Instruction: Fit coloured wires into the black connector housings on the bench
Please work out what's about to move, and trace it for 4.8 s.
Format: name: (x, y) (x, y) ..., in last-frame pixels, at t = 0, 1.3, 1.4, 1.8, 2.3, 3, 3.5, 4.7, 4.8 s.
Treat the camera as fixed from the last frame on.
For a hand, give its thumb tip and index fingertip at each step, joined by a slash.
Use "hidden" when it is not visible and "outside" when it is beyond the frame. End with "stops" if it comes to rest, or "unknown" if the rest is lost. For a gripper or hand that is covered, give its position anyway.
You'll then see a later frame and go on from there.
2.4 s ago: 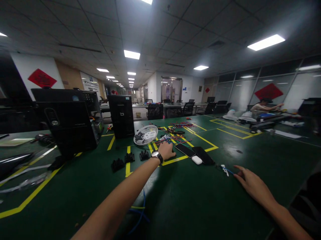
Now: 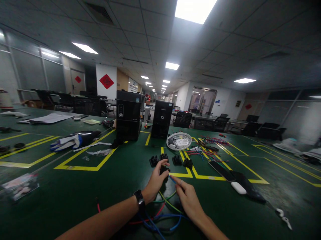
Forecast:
black connector housing: (154, 161) (154, 161) (154, 161) (154, 161) (154, 161) (160, 160) (165, 158) (170, 169) (170, 169)
black connector housing: (164, 157) (164, 157) (164, 157) (164, 157) (164, 157) (164, 157) (171, 160) (180, 169) (180, 169)
black connector housing: (177, 160) (177, 160) (177, 160) (177, 160) (177, 160) (177, 160) (177, 161) (190, 170) (190, 170)
black connector housing: (188, 163) (188, 163) (188, 163) (188, 163) (188, 163) (188, 163) (184, 163) (200, 172) (200, 172)
black connector housing: (164, 172) (164, 170) (164, 170) (166, 168) (174, 170) (196, 164) (191, 165) (210, 174) (210, 174)
red wire: (150, 219) (150, 219) (150, 219) (150, 219) (150, 219) (150, 219) (150, 219) (121, 219) (125, 214)
yellow-green wire: (169, 203) (169, 203) (169, 203) (169, 203) (169, 203) (169, 203) (169, 203) (175, 191) (176, 193)
left hand: (167, 172)/(168, 160) (168, 170)/(167, 161) (168, 166)/(168, 161) (161, 156)/(164, 155) (172, 156)/(174, 159) (162, 161)/(160, 153) (169, 165)/(168, 158) (156, 161)/(158, 151) (152, 166)/(154, 155)
right hand: (176, 183)/(170, 174) (176, 188)/(167, 175) (174, 188)/(167, 176) (180, 180)/(172, 176) (176, 180)/(179, 160) (194, 164)/(190, 157) (191, 162)/(186, 159) (139, 219)/(138, 200) (147, 214)/(140, 208)

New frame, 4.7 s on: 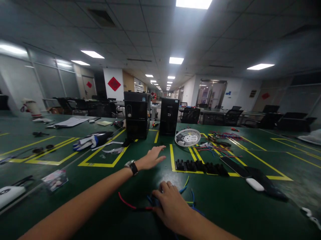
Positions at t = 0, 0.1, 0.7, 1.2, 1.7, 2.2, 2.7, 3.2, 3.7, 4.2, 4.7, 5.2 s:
black connector housing: (180, 165) (180, 165) (179, 164) (174, 166) (170, 170) (175, 173) (176, 174) (174, 176) (168, 161) stops
red wire: (136, 208) (139, 204) (235, 219) (214, 211) (187, 200) (193, 207) (194, 213) (202, 216) (227, 226) (168, 199) (178, 200) (178, 200)
blue wire: hidden hidden hidden hidden hidden (250, 238) (250, 238) (250, 238) (250, 238) (250, 238) (228, 222) (216, 191)
yellow-green wire: (185, 185) (186, 187) (308, 228) outside stops
left hand: (165, 156)/(166, 147) (161, 162)/(163, 151) (180, 168)/(179, 157) (178, 174)/(175, 162) (179, 179)/(171, 160) (175, 187)/(175, 163) (177, 186)/(179, 166) (177, 172)/(178, 167) (157, 151)/(162, 151) (169, 149)/(169, 153) (183, 159)/(181, 155) (190, 177)/(185, 165)
right hand: (153, 209)/(151, 193) (160, 205)/(153, 200) outside/(253, 222) (208, 186)/(206, 187) (173, 177)/(176, 185) (178, 178)/(180, 186) (178, 180)/(179, 191) (175, 183)/(174, 196) (179, 183)/(177, 193) (176, 195)/(166, 190) (239, 226)/(233, 227) (214, 191)/(212, 195)

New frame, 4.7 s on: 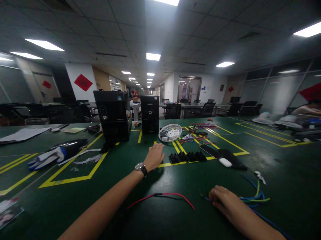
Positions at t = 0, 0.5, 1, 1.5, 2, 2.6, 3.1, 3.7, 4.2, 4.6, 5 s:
black connector housing: (174, 158) (170, 161) (157, 168) (158, 169) (159, 169) (158, 170) (158, 169) (165, 150) (163, 153) (162, 155) (165, 157)
blue wire: (208, 199) (196, 176) (196, 193) (199, 194) (200, 194) (199, 193) (209, 199) (163, 214) stops
blue wire: hidden hidden hidden hidden hidden hidden hidden (209, 196) (193, 188) (182, 182) (189, 191)
left hand: (167, 153)/(165, 150) (174, 169)/(170, 159) (164, 176)/(158, 164) (166, 175)/(157, 164) (162, 171)/(158, 163) (159, 164)/(157, 157) (157, 161)/(160, 159) (164, 142)/(165, 146) (167, 146)/(164, 149) (159, 146)/(160, 149) (164, 152)/(162, 150)
right hand: (216, 200)/(212, 202) (195, 177)/(194, 180) (166, 175)/(163, 174) (168, 178)/(163, 175) (169, 178)/(162, 172) (168, 181)/(161, 175) (168, 173)/(168, 177) (168, 187)/(164, 188) (178, 184)/(176, 178) (180, 185)/(177, 180) (195, 194)/(190, 185)

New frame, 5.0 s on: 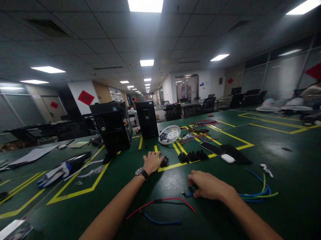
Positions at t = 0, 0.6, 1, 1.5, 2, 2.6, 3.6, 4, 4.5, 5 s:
black connector housing: (183, 157) (183, 157) (180, 158) (163, 167) (166, 172) (165, 172) (173, 159) (175, 155) (175, 161) (173, 160)
blue wire: (190, 195) (189, 175) (190, 161) (173, 174) (173, 179) (170, 182) (160, 186) (171, 210) stops
long blue wire: hidden hidden (248, 197) (248, 197) (248, 197) (248, 197) (248, 197) (248, 197) (234, 196) (234, 186)
left hand: (163, 156)/(161, 155) (172, 153)/(171, 150) (186, 163)/(180, 156) (169, 167)/(162, 164) (163, 164)/(163, 162) (164, 164)/(167, 164) unknown
right hand: (197, 197)/(191, 188) (194, 175)/(192, 177) (193, 163)/(191, 163) (177, 176)/(170, 171) (178, 181)/(168, 175) (177, 181)/(172, 187) (170, 189)/(161, 189) (172, 201)/(168, 197) (240, 201)/(231, 196) (237, 187)/(233, 187)

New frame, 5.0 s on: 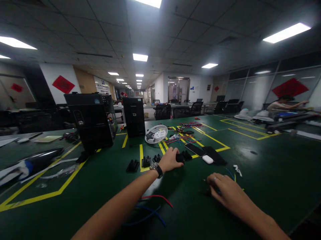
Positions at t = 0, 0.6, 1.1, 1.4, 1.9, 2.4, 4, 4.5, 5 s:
black connector housing: (180, 158) (145, 165) (148, 167) (148, 167) (147, 170) (142, 169) (169, 154) hidden hidden
black connector housing: (187, 155) (187, 155) (187, 155) (187, 155) (187, 155) (187, 155) (187, 155) (187, 155) (177, 149)
long blue wire: (210, 185) (183, 168) (177, 179) (180, 180) (184, 182) (181, 185) (166, 218) stops
yellow-green wire: (231, 194) (231, 194) (231, 194) (231, 194) (231, 194) (231, 194) (181, 166) (178, 165) (198, 160)
left hand: (182, 165)/(179, 155) (151, 171)/(144, 159) (145, 175)/(145, 161) (148, 176)/(144, 161) (152, 176)/(146, 163) (148, 172)/(139, 163) (172, 143)/(171, 141) (183, 150)/(181, 147) (184, 155)/(178, 148)
right hand: (212, 185)/(208, 185) (157, 171)/(152, 167) (156, 176)/(149, 171) (156, 177)/(149, 172) (157, 183)/(150, 176) (152, 188)/(145, 182) (173, 184)/(171, 186) (179, 165)/(178, 168) (200, 152)/(198, 153)

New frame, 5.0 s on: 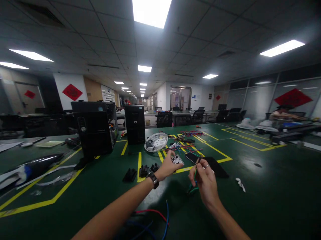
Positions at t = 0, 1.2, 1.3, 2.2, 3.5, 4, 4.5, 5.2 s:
black connector housing: (130, 175) (130, 175) (130, 175) (130, 175) hidden (134, 171) (145, 172) (137, 176)
black connector housing: (176, 159) (131, 188) (128, 191) (121, 190) (137, 165) (176, 166) (171, 168) (171, 168)
yellow-green wire: (196, 172) (167, 205) (164, 205) (162, 214) (146, 225) stops
short green wire: (194, 190) (194, 190) (194, 190) (194, 190) (194, 190) (194, 190) (194, 194) (158, 199)
left hand: (182, 165)/(176, 158) (131, 177)/(135, 175) (130, 176)/(136, 175) (125, 179)/(132, 176) (136, 151)/(140, 154) (139, 169)/(141, 159) (146, 178)/(146, 171) (142, 182)/(137, 168)
right hand: (197, 164)/(195, 164) (140, 196)/(137, 185) (140, 197)/(136, 186) (137, 202)/(133, 188) (139, 185)/(141, 169) (179, 170)/(174, 160) (198, 181)/(189, 181) (154, 179)/(151, 174)

